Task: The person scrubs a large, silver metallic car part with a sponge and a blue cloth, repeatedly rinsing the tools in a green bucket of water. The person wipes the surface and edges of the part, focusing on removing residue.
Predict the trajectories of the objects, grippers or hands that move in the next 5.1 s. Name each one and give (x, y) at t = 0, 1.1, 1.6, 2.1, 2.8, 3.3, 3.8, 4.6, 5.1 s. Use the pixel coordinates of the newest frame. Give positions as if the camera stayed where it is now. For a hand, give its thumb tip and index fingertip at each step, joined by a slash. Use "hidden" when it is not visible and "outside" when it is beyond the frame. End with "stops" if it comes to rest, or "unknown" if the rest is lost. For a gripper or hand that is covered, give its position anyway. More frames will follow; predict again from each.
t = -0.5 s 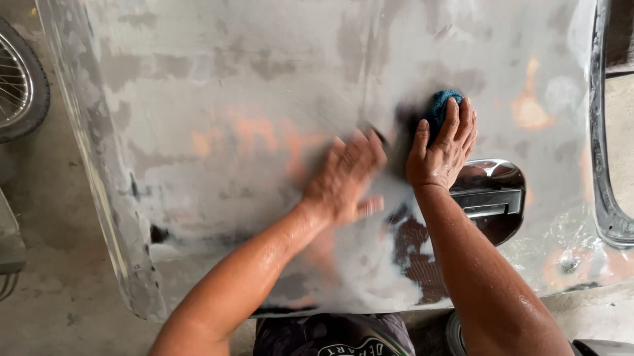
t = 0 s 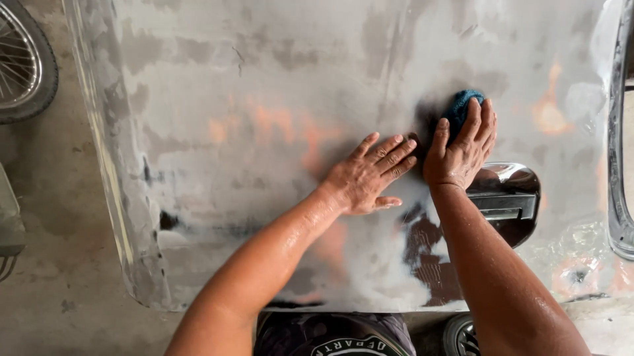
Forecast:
blue cloth: (465, 111) (473, 109) (457, 126) (438, 173) (474, 154) (471, 176) (483, 230) (391, 299) (359, 301)
small black sanding sponge: (404, 147) (373, 174) (366, 182) (362, 165) (335, 80) (397, 172) (354, 221) (440, 191) (405, 214)
left hand: (400, 189)/(404, 138) (361, 206)/(365, 162) (355, 227)/(371, 187) (351, 210)/(365, 171) (364, 134)/(347, 86) (385, 231)/(402, 182) (318, 257)/(355, 228) (398, 223)/(442, 197) (358, 243)/(407, 222)
right hand: (443, 123)/(477, 101) (448, 119)/(486, 98) (437, 140)/(464, 113) (424, 182)/(449, 161) (450, 164)/(492, 145) (450, 183)/(483, 168) (461, 234)/(495, 230) (373, 291)/(402, 302) (342, 294)/(369, 304)

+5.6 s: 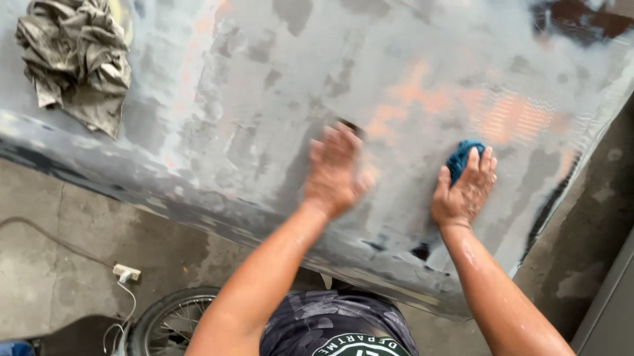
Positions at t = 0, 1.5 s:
blue cloth: (464, 160) (219, 173)
small black sanding sponge: (346, 134) (236, 230)
left hand: (371, 177)/(349, 131) (275, 235)/(239, 226)
right hand: (443, 170)/(474, 149) (249, 185)/(212, 175)

